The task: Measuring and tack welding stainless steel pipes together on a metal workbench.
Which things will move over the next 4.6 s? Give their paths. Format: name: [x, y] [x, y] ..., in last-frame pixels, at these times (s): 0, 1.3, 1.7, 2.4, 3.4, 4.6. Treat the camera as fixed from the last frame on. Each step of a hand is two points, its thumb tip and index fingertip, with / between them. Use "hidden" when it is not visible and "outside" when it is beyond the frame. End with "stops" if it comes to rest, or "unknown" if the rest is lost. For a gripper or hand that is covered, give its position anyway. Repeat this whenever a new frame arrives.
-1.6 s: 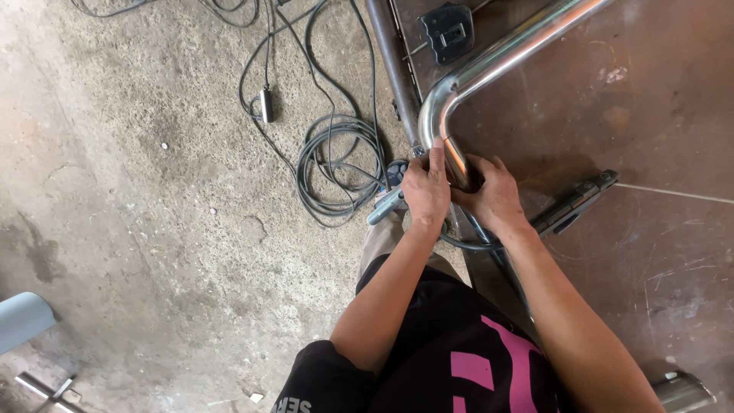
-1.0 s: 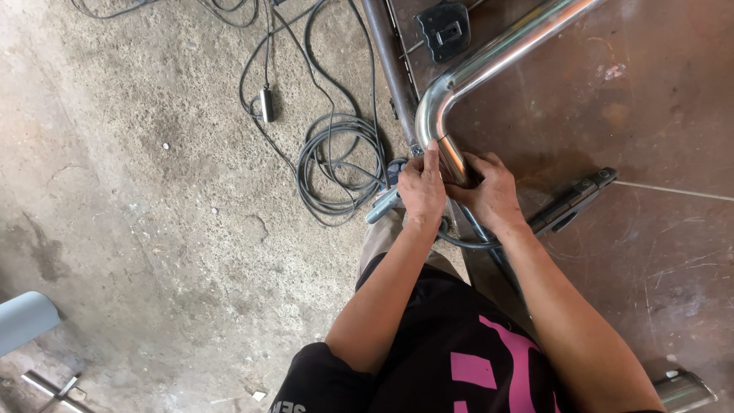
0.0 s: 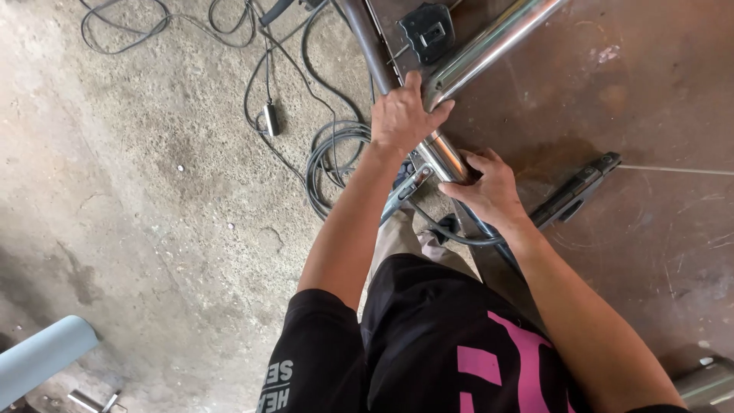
black welding electrode holder with rod: [577, 189] [577, 189] [577, 189] [577, 189] [566, 234] [507, 92]
long L-shaped stainless steel pipe: [443, 156] [442, 152] [438, 151] [446, 151] [455, 158] [437, 141]
left hand: [447, 95]/[413, 90] [434, 132]/[413, 93] [433, 129]/[411, 104] [437, 125]/[418, 118] [434, 123]/[426, 65] [425, 118]/[426, 61]
right hand: [444, 190]/[451, 154] [438, 175]/[452, 131] [436, 177]/[447, 127] [458, 185]/[464, 155] [546, 274]/[587, 225] [430, 137]/[473, 106]

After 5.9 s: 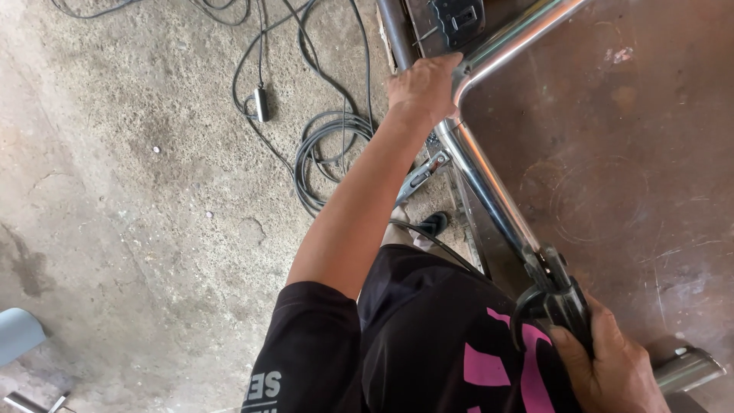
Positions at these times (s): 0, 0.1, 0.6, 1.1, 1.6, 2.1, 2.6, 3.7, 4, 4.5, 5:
black welding electrode holder with rod: [562, 304] [562, 305] [551, 303] [521, 303] [491, 269] [491, 271] [493, 268] [484, 273] [523, 305] [525, 295] [521, 294]
left hand: [451, 115]/[456, 64] [454, 119]/[450, 75] [457, 115]/[442, 81] [455, 115]/[439, 77] [454, 116]/[439, 79] [454, 117]/[439, 78] [451, 114]/[433, 71] [447, 101]/[425, 70] [443, 110]/[427, 73] [443, 111]/[425, 71] [439, 89]/[432, 75]
right hand: [559, 336]/[581, 298] [558, 338]/[578, 300] [550, 339]/[572, 298] [525, 338]/[537, 297] [497, 295]/[508, 258] [498, 295]/[507, 257] [499, 294]/[509, 258] [493, 302]/[502, 265] [528, 341]/[540, 296] [525, 330]/[541, 292] [521, 329]/[533, 283]

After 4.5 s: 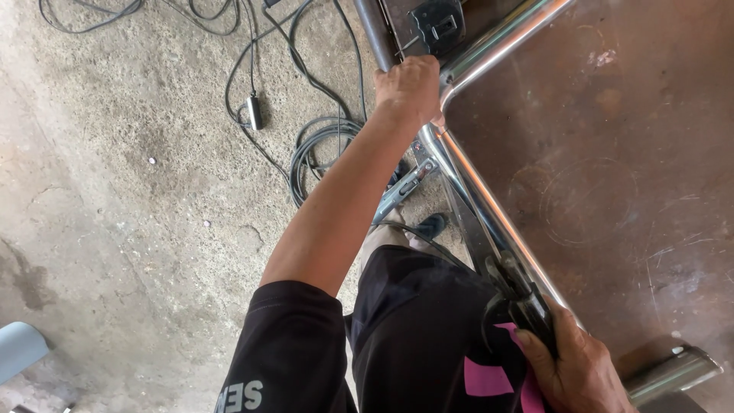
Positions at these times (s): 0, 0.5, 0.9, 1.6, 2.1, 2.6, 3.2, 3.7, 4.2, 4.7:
black welding electrode holder with rod: [524, 304] [520, 303] [520, 306] [531, 311] [667, 265] [641, 210] [634, 197] [627, 186] stops
long L-shaped stainless steel pipe: [450, 157] [452, 158] [452, 160] [446, 155] [438, 148] [425, 144] stops
left hand: [440, 119]/[420, 80] [435, 98]/[428, 84] [443, 81]/[426, 81] [438, 117]/[416, 73] [436, 102]/[419, 78] [467, 132]/[433, 78] [464, 134]/[434, 78] [485, 126]/[430, 70] [490, 124]/[433, 71] [484, 122]/[432, 68]
right hand: [524, 339]/[541, 300] [520, 339]/[532, 292] [516, 344]/[524, 292] [529, 341]/[551, 302] [653, 295]/[634, 299] [659, 227]/[626, 236] [652, 212]/[623, 228] [647, 199]/[611, 214] [644, 200]/[615, 224] [643, 197]/[611, 220]

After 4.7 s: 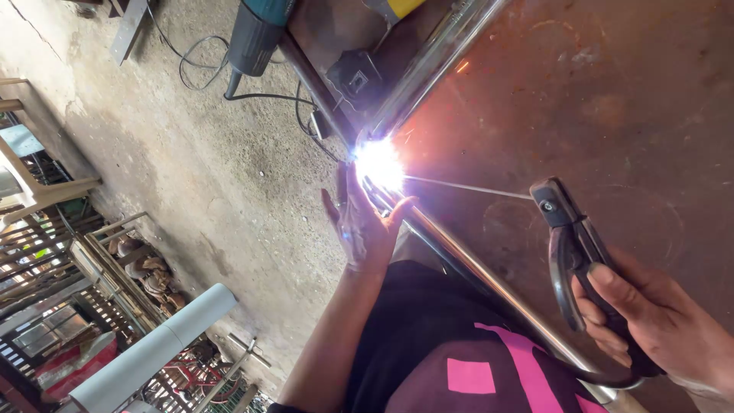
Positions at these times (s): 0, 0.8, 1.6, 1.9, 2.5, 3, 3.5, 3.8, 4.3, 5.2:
black welding electrode holder with rod: [577, 254] [625, 307] outside outside outside outside outside [196, 403] [178, 391] [150, 351]
left hand: [416, 200]/[352, 165] [421, 209]/[358, 169] [420, 340]/[411, 316] [405, 357]/[408, 329] [268, 356]/[280, 329] [172, 332]/[184, 309] [245, 215]/[223, 181] [309, 205]/[285, 169] [243, 167]/[230, 141] [311, 161]/[303, 131]
right hand: [598, 271]/[572, 295] [643, 333]/[596, 310] outside outside outside outside outside [179, 391]/[202, 394] [160, 384]/[177, 383] [133, 348]/[146, 339]

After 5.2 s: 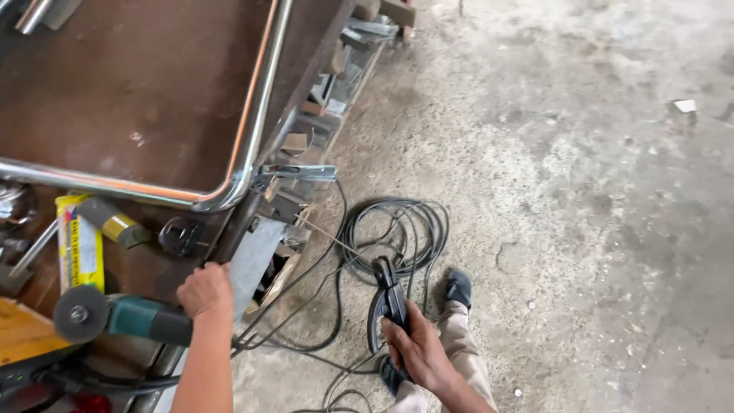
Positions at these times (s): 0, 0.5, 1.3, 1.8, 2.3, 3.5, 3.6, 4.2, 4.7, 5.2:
black welding electrode holder with rod: [391, 310] [369, 312] [352, 300] [348, 299] [351, 299] [385, 114] [366, 104] [325, 37] outside outside
long L-shaped stainless steel pipe: [247, 149] [247, 149] [247, 149] [247, 149] [247, 149] [247, 149] [247, 149] [247, 149] [247, 149] outside
left hand: [226, 266]/[215, 279] [232, 292]/[219, 308] [233, 295]/[216, 316] [232, 297]/[217, 317] [236, 300]/[219, 320] [240, 306]/[231, 320] [245, 305]/[234, 317] unknown
right hand: [388, 325]/[386, 320] [368, 328]/[359, 312] [349, 313]/[341, 306] [343, 312]/[337, 306] [346, 312]/[341, 305] [391, 143]/[376, 139] [384, 136]/[365, 131] [340, 69]/[322, 50] outside outside

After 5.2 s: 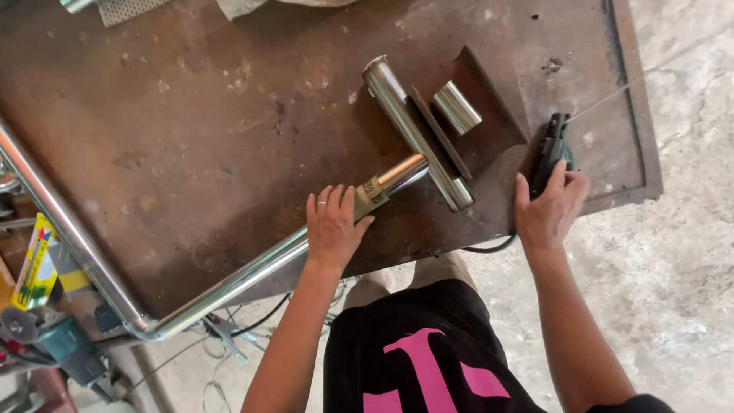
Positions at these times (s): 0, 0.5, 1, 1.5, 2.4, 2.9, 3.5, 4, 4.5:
black welding electrode holder with rod: [549, 163] [544, 197] stops
long L-shaped stainless steel pipe: [197, 307] [181, 282] [175, 286] [165, 291] [149, 336] [152, 321] [162, 327] [163, 328] [149, 346]
brown cardboard sleeve: [365, 197] [363, 203] [363, 204] [385, 193] [370, 207] [375, 206] [357, 216] [500, 139] [517, 137]
rusty steel channel piece: [468, 115] [468, 115] [468, 115] [458, 136] [472, 84] [512, 63] stops
small stainless pipe offcut: [456, 108] [456, 108] [456, 108] [445, 132] [460, 84] [521, 46] stops
short thick stainless tube with end cap: [417, 133] [414, 139] [411, 143] [409, 148] [415, 152] [424, 137] [445, 155] stops
left hand: [369, 222]/[349, 188] [368, 227]/[352, 195] [366, 227]/[351, 196] [388, 219]/[372, 182] [377, 231]/[351, 200] [380, 230]/[356, 196] [349, 240]/[333, 213] [356, 226]/[346, 205] [347, 239]/[336, 220]
right hand: [516, 174]/[555, 159] [432, 219]/[462, 206] [425, 215]/[462, 213] [420, 218]/[461, 220] [461, 124]/[487, 75] [446, 207]/[468, 188] [385, 214]/[365, 196] [516, 156]/[507, 126] [536, 151]/[519, 124]

